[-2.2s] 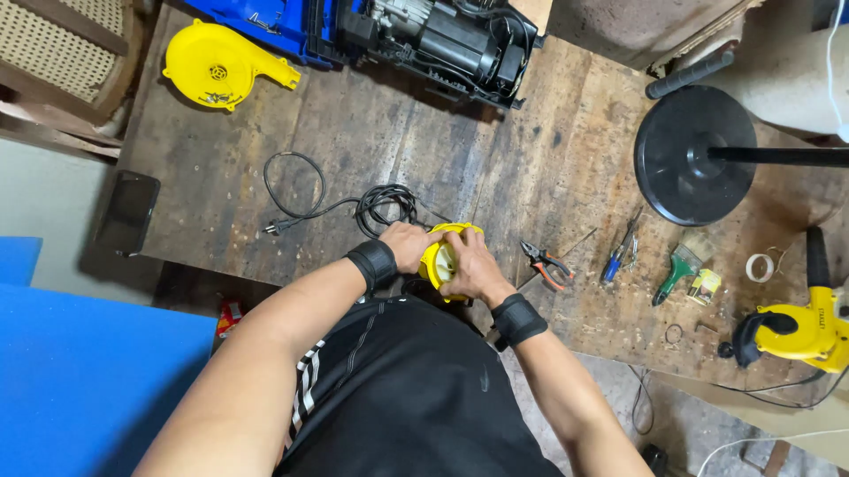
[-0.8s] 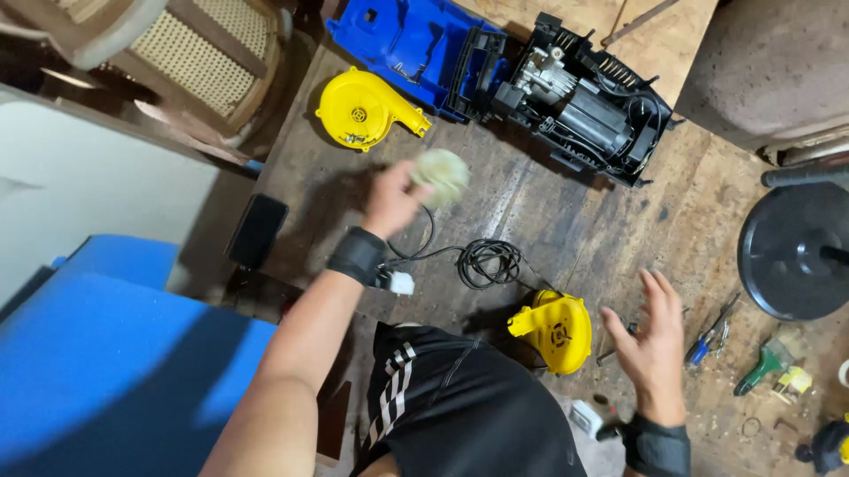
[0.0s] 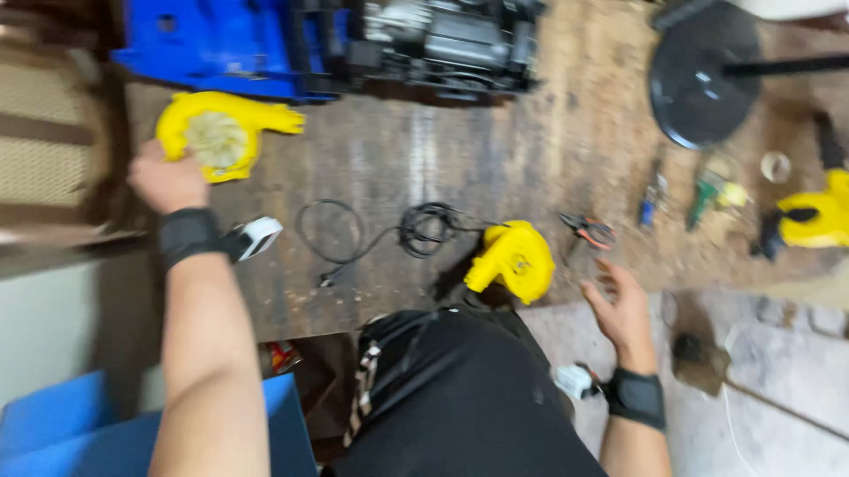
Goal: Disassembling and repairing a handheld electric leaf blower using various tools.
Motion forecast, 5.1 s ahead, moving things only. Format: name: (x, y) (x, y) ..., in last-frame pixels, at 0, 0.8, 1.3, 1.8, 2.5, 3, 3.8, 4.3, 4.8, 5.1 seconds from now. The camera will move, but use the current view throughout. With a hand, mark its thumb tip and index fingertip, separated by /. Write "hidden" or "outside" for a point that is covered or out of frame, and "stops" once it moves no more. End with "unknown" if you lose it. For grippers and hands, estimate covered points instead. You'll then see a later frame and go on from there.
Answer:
yellow leaf blower body with black cord: (515, 261) (512, 260) (499, 264) (493, 271) (510, 275) (506, 277) (499, 281) (502, 283) stops
long screwdriver with dark brown handle: (577, 244) (577, 244) (577, 244) (592, 243) (745, 290) (664, 318) (653, 338) (651, 342) (637, 333) (637, 338)
left hand: (190, 150)/(173, 144) (509, 266)/(502, 239) (539, 298)/(536, 234) (516, 300)/(533, 242) (514, 313)/(539, 254) (505, 318)/(538, 263) (509, 329)/(537, 275) (511, 328)/(539, 275) (504, 327)/(536, 274) (505, 322)/(537, 270)
right hand: (585, 286)/(599, 262) (567, 269)/(572, 251) (601, 243)/(604, 250) (581, 254)/(592, 263) (784, 299)/(782, 300) (687, 332)/(693, 314) (673, 351)/(664, 332) (666, 359)/(661, 336) (667, 341)/(651, 322) (660, 354)/(643, 335)

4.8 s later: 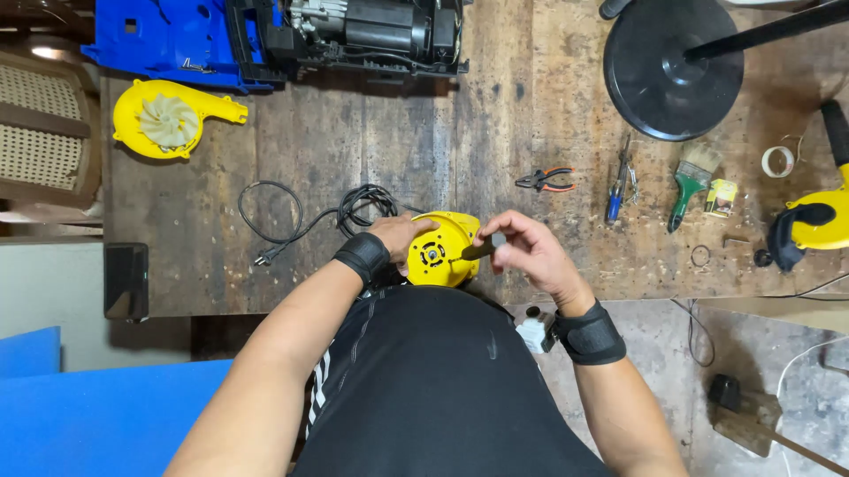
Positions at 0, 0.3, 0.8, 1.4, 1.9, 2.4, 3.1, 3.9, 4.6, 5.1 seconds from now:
yellow leaf blower body with black cord: (438, 249) (438, 245) (442, 237) (428, 237) (427, 252) (416, 260) (432, 254) (439, 255) (439, 248) (435, 248)
long screwdriver with dark brown handle: (479, 249) (473, 252) (470, 222) (471, 182) (449, 229) (455, 279) (478, 316) (487, 301) (484, 322) (473, 330)
left hand: (399, 274)/(437, 223) (400, 269)/(436, 218) (405, 261)/(440, 210) (396, 263)/(426, 212) (395, 280)/(422, 226) (386, 285)/(403, 247) (443, 291)/(427, 243) (444, 293)/(439, 241) (442, 287)/(437, 238) (440, 289)/(433, 238)
right hand: (497, 249)/(487, 233) (488, 263)/(479, 247) (491, 227)/(481, 217) (470, 213)/(459, 205) (479, 245)/(468, 229) (528, 280)/(512, 268) (515, 299)/(494, 304) (518, 286)/(506, 290) (512, 313)/(499, 309) (491, 319)/(479, 314)

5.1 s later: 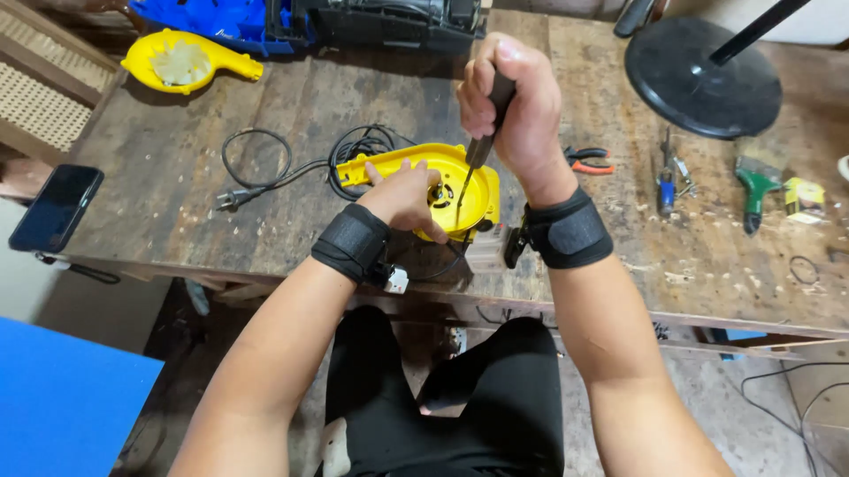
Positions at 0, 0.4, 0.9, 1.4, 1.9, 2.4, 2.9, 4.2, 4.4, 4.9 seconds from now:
yellow leaf blower body with black cord: (436, 187) (437, 187) (429, 177) (424, 216) (430, 214) (429, 221) (425, 212) (419, 200) (414, 197) (409, 185)
long screwdriver with dark brown handle: (483, 139) (484, 136) (489, 123) (485, 137) (496, 152) (500, 184) (481, 183) (518, 24) (524, 16) (467, 47)
left hand: (440, 246)/(435, 186) (441, 247)/(437, 184) (434, 235)/(430, 174) (423, 275)/(424, 211) (427, 278)/(430, 211) (430, 280)/(429, 215) (428, 271)/(428, 206) (420, 270)/(415, 199) (414, 264)/(409, 197) (402, 245)/(406, 183)
right hand: (507, 45)/(490, 89) (510, 43)/(493, 86) (532, 33)/(512, 82) (548, 55)/(524, 109) (578, 83)/(542, 132) (578, 120)/(542, 151) (531, 107)/(505, 149) outside/(545, 63) outside/(549, 61) outside/(517, 75)

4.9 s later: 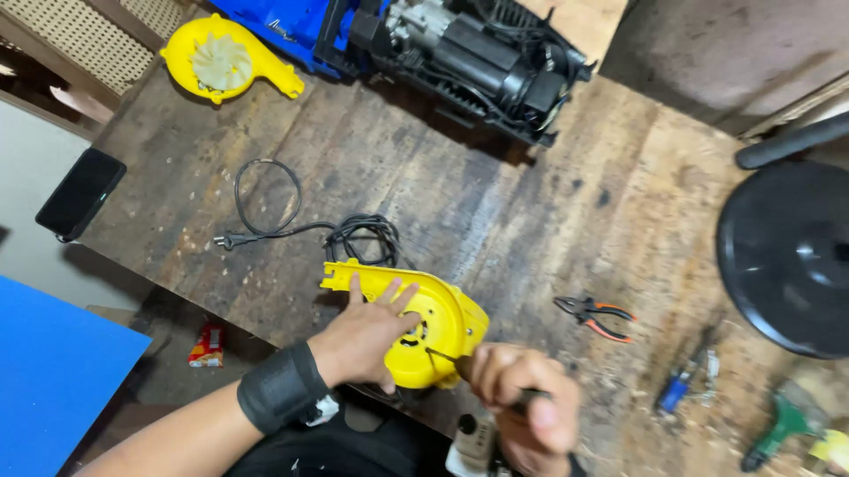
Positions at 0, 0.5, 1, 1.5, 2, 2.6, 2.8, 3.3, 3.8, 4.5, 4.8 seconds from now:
yellow leaf blower body with black cord: (417, 326) (410, 350) (431, 348) (432, 356) stops
long screwdriver with dark brown handle: (471, 367) (468, 396) (465, 432) outside outside outside outside (443, 472) (450, 449) (446, 456) (459, 438)
left hand: (382, 395)/(416, 320) (376, 412)/(409, 349) (405, 412)/(433, 344) (411, 416)/(433, 352) (401, 419)/(433, 355) stops
right hand: (549, 411)/(507, 407) (527, 431)/(548, 427) (555, 471)/(518, 445) outside outside/(469, 476) outside outside/(482, 465) outside/(498, 453) (490, 461)/(505, 432) (488, 470)/(506, 444) (523, 458)/(512, 422)

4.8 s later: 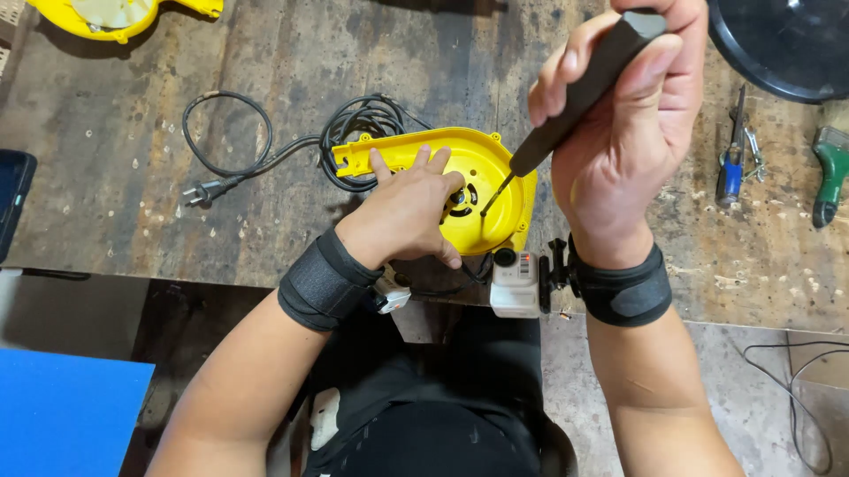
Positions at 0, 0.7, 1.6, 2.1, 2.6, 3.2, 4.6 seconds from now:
yellow leaf blower body with black cord: (456, 189) (469, 176) (465, 113) (470, 81) (470, 64) (460, 65) (457, 50)
long screwdriver with dark brown handle: (549, 135) (577, 133) (568, 214) (533, 168) (527, 141) (511, 140) (511, 134)
left hand: (450, 271)/(456, 188) (443, 152)/(447, 101) (458, 101)/(457, 49) (454, 71)/(455, 28) (451, 51)/(464, 7) (450, 60)/(449, 16) (441, 50)/(440, 5)
right hand: (663, 56)/(620, 45) (695, 65)/(646, 50) (593, 256)/(598, 218) (558, 220)/(564, 190) (546, 178)/(551, 154) (511, 170)/(533, 148) (527, 173)/(530, 137)

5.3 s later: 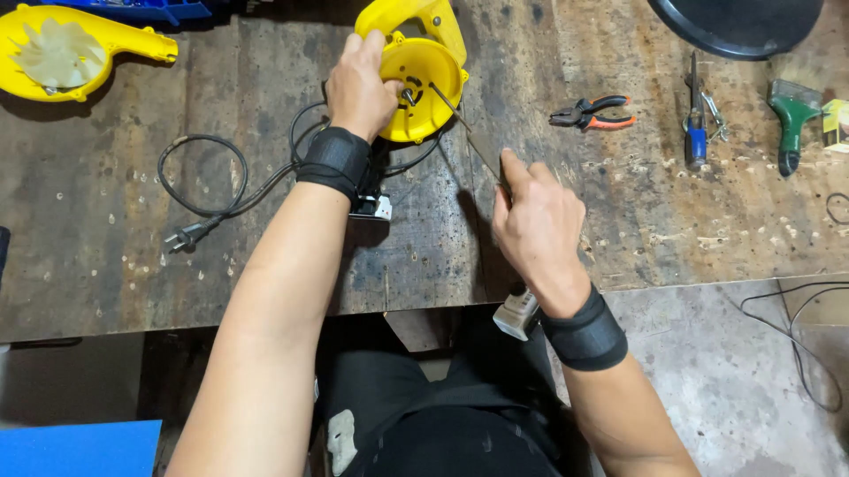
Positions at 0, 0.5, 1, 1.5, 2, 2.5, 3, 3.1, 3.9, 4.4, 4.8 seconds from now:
yellow leaf blower body with black cord: (414, 73) (423, 94) (421, 88) (418, 88) (424, 112) stops
long screwdriver with dark brown handle: (486, 156) (502, 177) (496, 177) (493, 171) (506, 197) (512, 198) (513, 194) (512, 194) (513, 191) (517, 190) (508, 189)
left hand: (399, 85)/(381, 53) (420, 105)/(388, 82) (413, 99)/(387, 76) (412, 101)/(385, 76) (417, 127)/(394, 99) (419, 127)/(394, 102) stops
right hand: (497, 188)/(505, 156) (536, 218)/(527, 179) (522, 221)/(520, 185) (519, 196)/(524, 182) (529, 230)/(538, 203) (533, 218)/(552, 200) (521, 223)/(553, 221) (522, 217)/(552, 218) (524, 215)/(550, 218) (527, 208)/(555, 220) (523, 207)/(539, 204)

